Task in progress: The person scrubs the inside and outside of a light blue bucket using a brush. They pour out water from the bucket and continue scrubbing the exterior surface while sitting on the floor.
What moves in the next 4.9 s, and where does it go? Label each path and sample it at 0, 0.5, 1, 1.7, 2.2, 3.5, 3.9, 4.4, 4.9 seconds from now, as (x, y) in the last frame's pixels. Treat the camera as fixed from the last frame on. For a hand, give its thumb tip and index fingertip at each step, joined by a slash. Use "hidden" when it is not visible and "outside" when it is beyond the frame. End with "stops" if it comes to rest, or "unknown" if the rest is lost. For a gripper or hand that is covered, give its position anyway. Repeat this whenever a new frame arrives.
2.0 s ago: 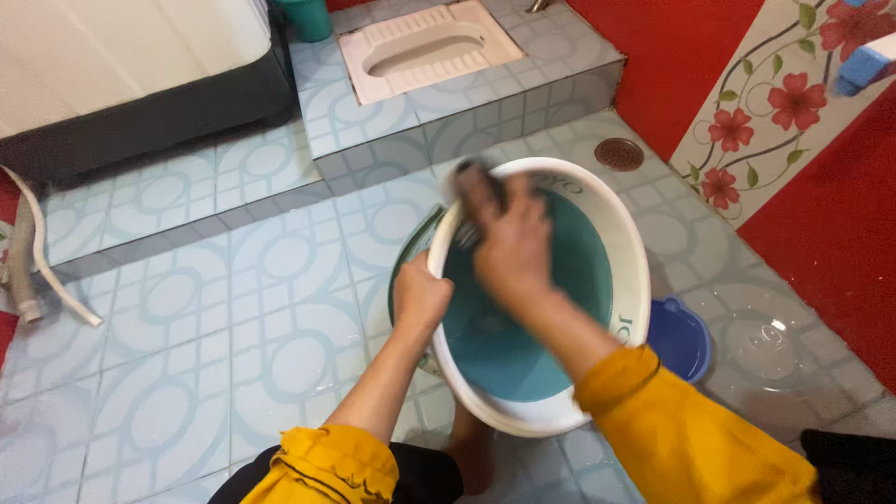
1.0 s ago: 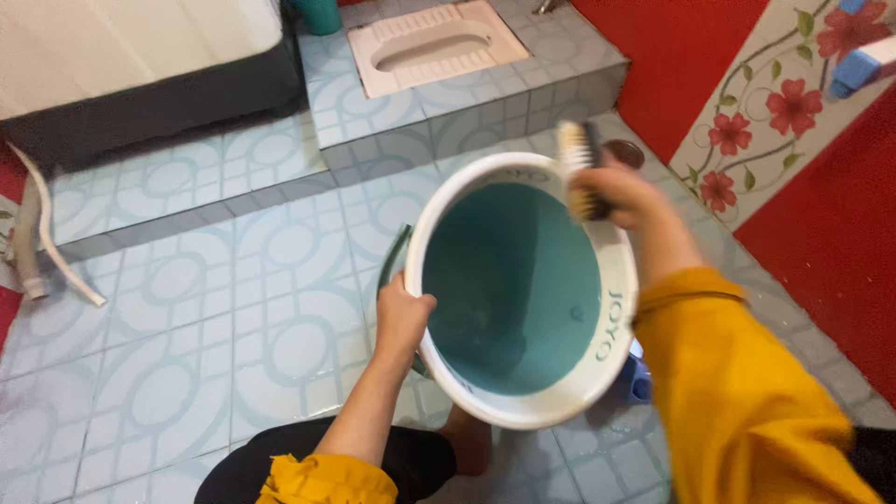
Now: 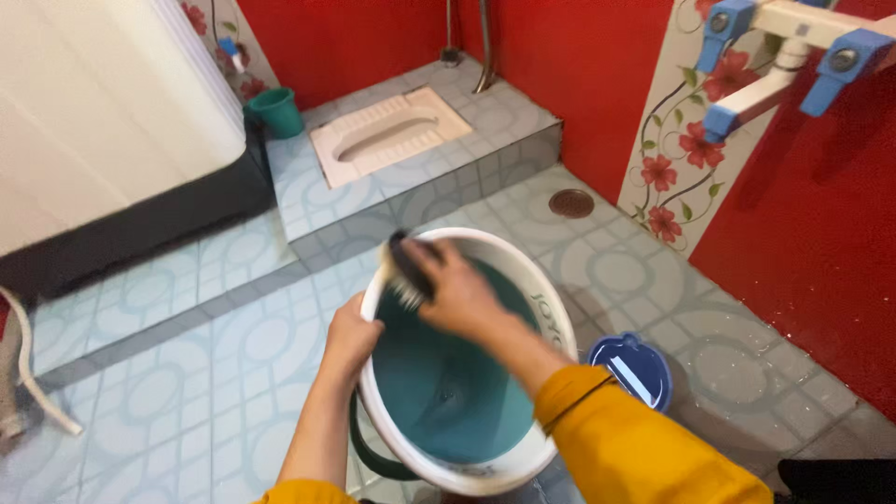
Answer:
light blue floral bucket with white rim: (465, 364) (475, 346) (471, 352) (456, 350) (489, 365) (471, 361) (455, 353) (453, 342) (459, 353)
black scrub brush with pale bristles: (407, 269) (489, 220) (501, 231) (542, 244) (538, 236) (426, 237) (415, 231) (503, 221) (368, 300)
left hand: (376, 326)/(379, 295) (391, 335)/(391, 302) (383, 345)/(387, 305) (364, 352)/(360, 318) (419, 322)/(405, 308) (388, 362)/(384, 300) (367, 358)/(364, 303) (374, 363)/(367, 306) (378, 355)/(378, 304)
right hand: (420, 307)/(406, 238) (474, 247)/(496, 193) (487, 256)/(508, 202) (535, 241)/(533, 248) (535, 245)/(535, 226) (439, 269)/(431, 208) (424, 268)/(412, 206) (495, 252)/(515, 195) (389, 330)/(355, 276)

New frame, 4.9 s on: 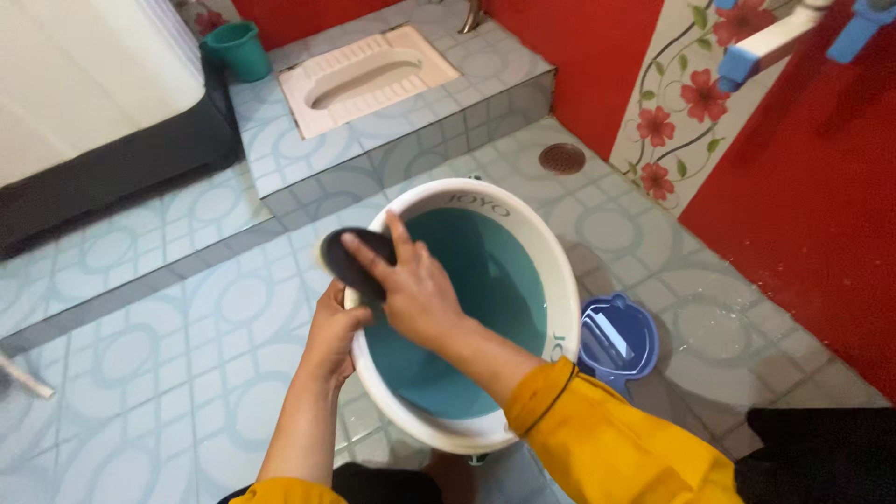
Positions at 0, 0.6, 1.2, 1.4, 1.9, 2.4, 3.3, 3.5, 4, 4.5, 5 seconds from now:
light blue floral bucket with white rim: (459, 316) (456, 315) (505, 346) (496, 339) (483, 332) (483, 314) (505, 313) (507, 312) (510, 322) (503, 319) (502, 322)
black scrub brush with pale bristles: (360, 262) (560, 228) (498, 184) (453, 191) (412, 203) (547, 178) (532, 328) (458, 351) (493, 384) (528, 334) (463, 354)
left hand: (373, 320)/(371, 266) (379, 338)/(366, 275) (412, 320)/(384, 265) (397, 308)/(362, 249) (371, 301)/(361, 248) (372, 303)/(359, 249) (412, 289)/(420, 236) (416, 289)/(426, 234) (412, 290)/(419, 233) (405, 291)/(398, 241) (404, 297)/(404, 248)
right hand: (384, 294)/(345, 236) (546, 227)/(545, 236) (498, 213)/(501, 150) (468, 234)/(452, 149) (429, 249)/(403, 168) (525, 213)/(564, 146) (516, 340)/(521, 325) (436, 339)/(437, 325) (507, 374)/(489, 366) (516, 347)/(520, 327) (464, 359)/(466, 358)

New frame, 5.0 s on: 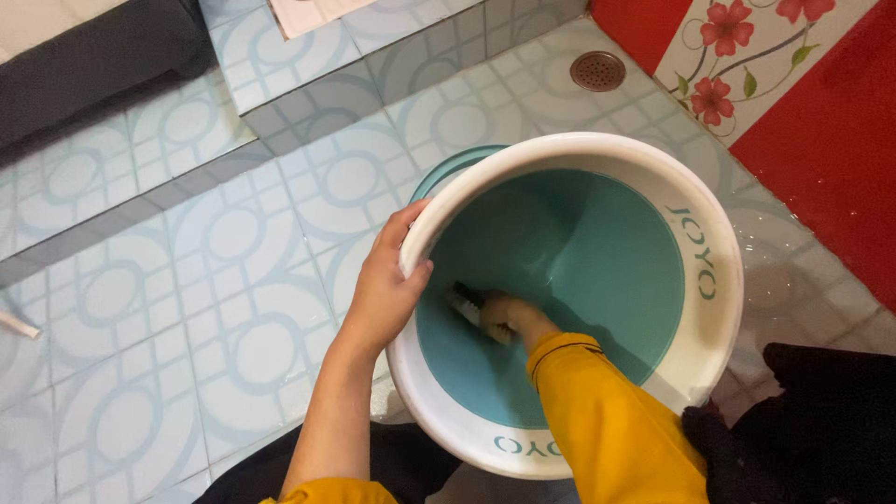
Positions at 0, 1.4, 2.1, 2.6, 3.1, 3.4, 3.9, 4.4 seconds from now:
light blue floral bucket with white rim: (557, 302) (543, 337) (540, 308) (558, 335) (557, 325) (577, 328) (572, 326) (557, 287)
black scrub brush with pale bristles: (479, 311) (477, 394) (457, 377) (468, 364) (529, 343) (501, 275) (476, 355) (624, 363)
left hand: (428, 267)/(427, 203) (421, 280)/(416, 227) (388, 256)/(383, 230) (441, 277)/(429, 236) (430, 274)/(420, 229) (457, 272)/(452, 230) (456, 264)/(453, 220) (463, 264)/(457, 220)
right hand: (480, 317)/(482, 314) (475, 418)/(454, 382) (460, 396)/(447, 348) (435, 334)/(435, 324) (513, 360)/(511, 344) (490, 294)/(500, 265) (471, 372)/(461, 352) (629, 384)/(604, 339)

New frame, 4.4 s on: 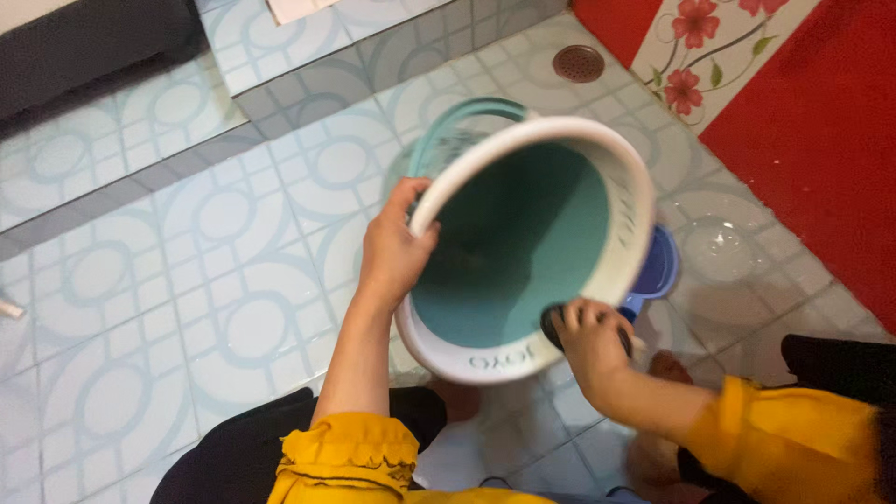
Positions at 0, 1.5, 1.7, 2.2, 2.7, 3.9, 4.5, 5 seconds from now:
light blue floral bucket with white rim: (518, 246) (481, 284) (488, 280) (498, 259) (390, 221) (383, 212) (429, 240) (430, 252)
black scrub brush with pale bristles: (588, 330) (477, 320) (478, 321) (451, 293) (433, 249) (489, 317) (535, 164) (518, 182)
left hand: (434, 227)/(429, 187) (442, 280)/(415, 276) (432, 225)/(415, 234) (479, 206)/(458, 220) (341, 153)/(343, 174) (302, 208)/(262, 202) (450, 329)/(446, 316) (455, 345)/(451, 337)
right hand: (592, 349)/(570, 309) (483, 335)/(467, 310) (477, 330)/(463, 300) (427, 282)/(426, 257) (457, 253)/(433, 235) (506, 331)/(484, 288) (523, 194)/(524, 137) (508, 213)/(503, 162)

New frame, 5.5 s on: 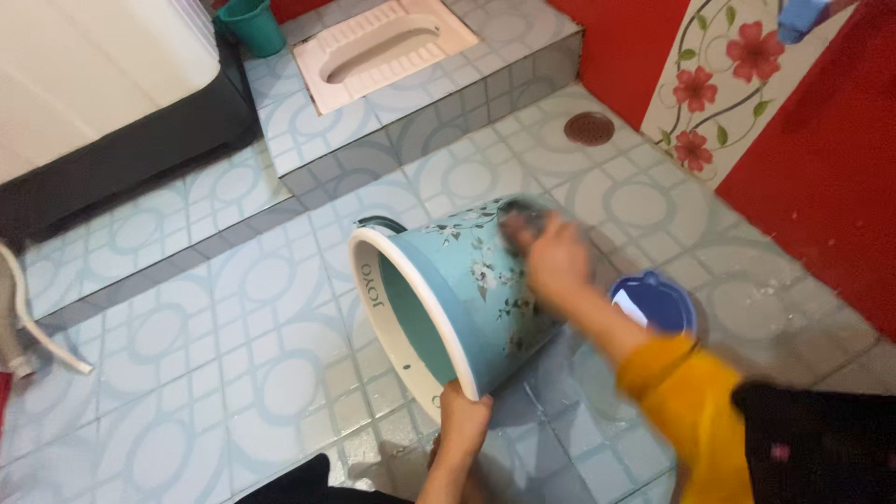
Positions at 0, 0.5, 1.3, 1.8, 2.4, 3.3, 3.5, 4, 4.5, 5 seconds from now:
light blue floral bucket with white rim: (459, 301) (465, 312) (481, 317) (478, 317) (488, 315) (479, 319) (475, 321) (473, 348) (477, 361) (477, 363)
black scrub brush with pale bristles: (521, 228) (534, 225) (488, 288) (487, 286) (533, 201) (505, 202) (506, 205) (496, 215) (500, 228) (507, 237)
left hand: (486, 397)/(484, 392) (501, 364)/(495, 349) (501, 384)/(503, 368) (505, 393)/(502, 372) (591, 386)/(577, 369) (527, 212)/(505, 206) (517, 218)/(499, 214) (479, 261)/(468, 259) (442, 353)/(438, 353) (348, 325)/(347, 322)
right hand: (542, 264)/(518, 227) (540, 262)/(519, 207) (485, 315)/(478, 278) (479, 308)/(477, 266) (516, 234)/(526, 184) (497, 233)/(495, 187) (496, 236)/(494, 191) (489, 244)/(485, 200) (494, 259)/(488, 213) (498, 270)/(500, 219)

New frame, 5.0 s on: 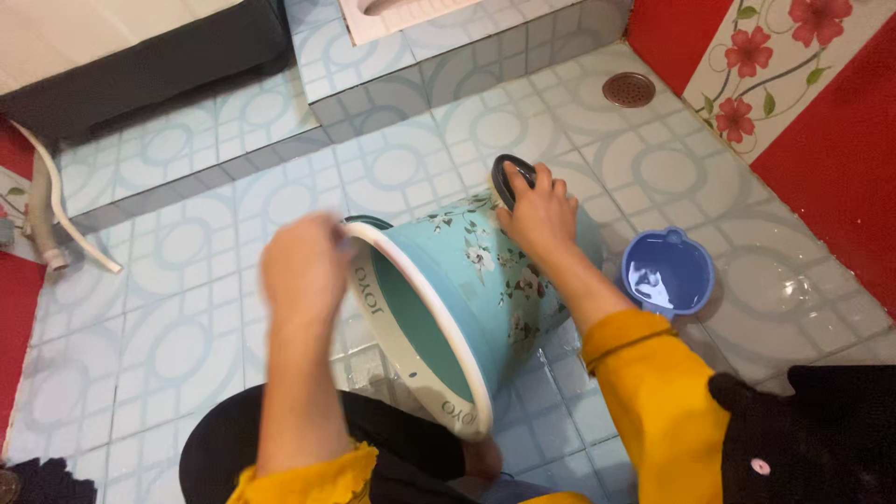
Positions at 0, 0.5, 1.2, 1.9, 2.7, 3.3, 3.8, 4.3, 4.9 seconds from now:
light blue floral bucket with white rim: (469, 301) (449, 280) (462, 261) (461, 256) (464, 252) (473, 247) (475, 247) (473, 248) (473, 240)
black scrub brush with pale bristles: (514, 183) (524, 193) (463, 196) (520, 178) (538, 184) (475, 210) (475, 236) (485, 240) (462, 206)
left hand: (350, 247)/(349, 244) (466, 239)/(443, 234) (442, 240)/(435, 220) (459, 257)/(460, 235) (466, 277)/(471, 252) (472, 279)/(473, 253) (470, 286)/(477, 258) (469, 280)/(474, 262) (452, 237)/(481, 240)
right hand: (501, 215)/(509, 164) (506, 221)/(521, 169) (466, 218)/(459, 174) (505, 207)/(505, 159) (528, 213)/(520, 166) (483, 237)/(472, 185) (477, 272)/(459, 215) (488, 273)/(475, 213) (467, 247)/(451, 199)

